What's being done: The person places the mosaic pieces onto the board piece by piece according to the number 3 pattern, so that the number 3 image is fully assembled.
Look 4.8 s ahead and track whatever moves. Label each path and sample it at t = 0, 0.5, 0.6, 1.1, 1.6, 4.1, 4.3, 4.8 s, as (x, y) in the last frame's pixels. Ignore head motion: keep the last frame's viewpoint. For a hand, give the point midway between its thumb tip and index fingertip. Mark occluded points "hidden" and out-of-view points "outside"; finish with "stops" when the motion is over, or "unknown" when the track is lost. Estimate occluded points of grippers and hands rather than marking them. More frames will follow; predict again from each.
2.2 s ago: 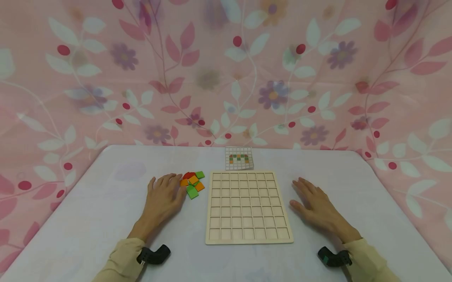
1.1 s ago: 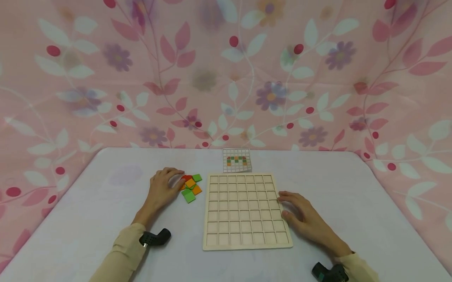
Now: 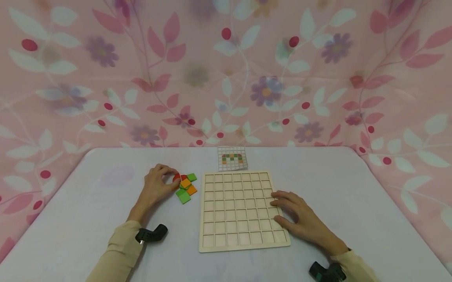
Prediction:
red quarter-circle tile: (177, 178) (176, 178) (176, 178) (174, 175) (174, 173) (207, 186) (209, 187) (216, 192)
left hand: (176, 178) (176, 178) (176, 178) (173, 176) (174, 174) (207, 188) (210, 189) (217, 194)

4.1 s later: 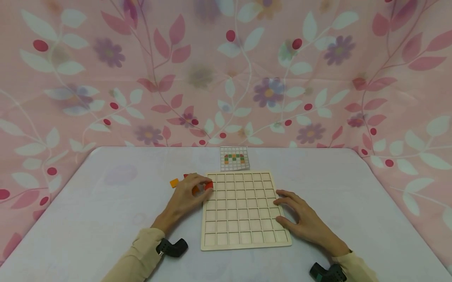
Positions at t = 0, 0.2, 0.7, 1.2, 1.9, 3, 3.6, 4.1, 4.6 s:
red quarter-circle tile: (209, 186) (211, 187) (218, 191) (221, 193) stops
left hand: (210, 187) (212, 188) (219, 193) (222, 195) (223, 195) (223, 195) (223, 195) (222, 192) (212, 185)

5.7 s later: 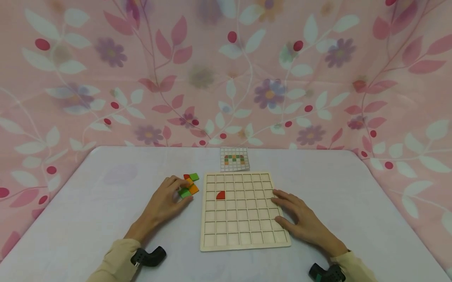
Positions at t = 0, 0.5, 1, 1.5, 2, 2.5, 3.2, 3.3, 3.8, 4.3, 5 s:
green square tile: (186, 195) (186, 197) (186, 198) (186, 198) (186, 196) (192, 196) (202, 198) (203, 197) (208, 200) (215, 203) (221, 205)
left hand: (188, 194) (187, 199) (186, 201) (185, 201) (185, 200) (192, 200) (203, 201) (203, 202) (210, 204) (216, 206) (222, 207)

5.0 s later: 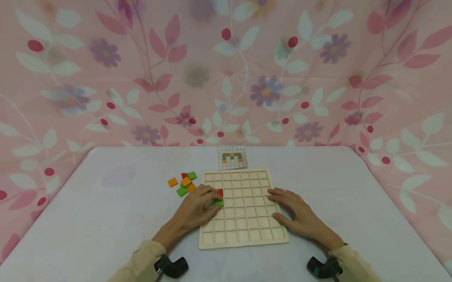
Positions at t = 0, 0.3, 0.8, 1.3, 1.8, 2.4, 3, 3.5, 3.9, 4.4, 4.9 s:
left hand: (219, 205) (219, 205) (219, 203) (214, 190) (199, 168) (193, 173) (192, 172) (192, 173) (193, 173) (193, 172) (199, 172)

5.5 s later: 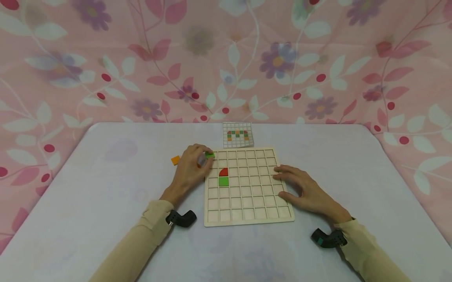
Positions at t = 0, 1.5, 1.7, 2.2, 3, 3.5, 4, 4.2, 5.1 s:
green square tile: (210, 155) (229, 169) (231, 170) stops
left hand: (210, 157) (229, 170) (231, 171) (233, 173) stops

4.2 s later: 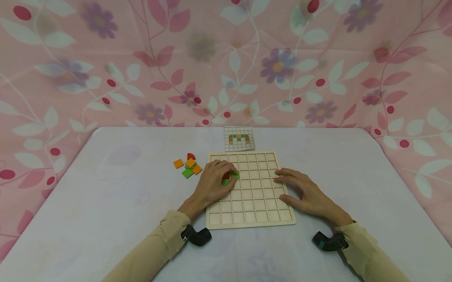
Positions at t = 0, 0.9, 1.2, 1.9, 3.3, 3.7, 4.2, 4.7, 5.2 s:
orange square tile: (191, 162) (191, 162) (191, 162) (191, 162) (191, 162) (191, 162) (191, 162) (192, 162) (200, 162)
left hand: (235, 177) (236, 177) (235, 176) (235, 174) (206, 158) (197, 158) (194, 160) (195, 160) (204, 160)

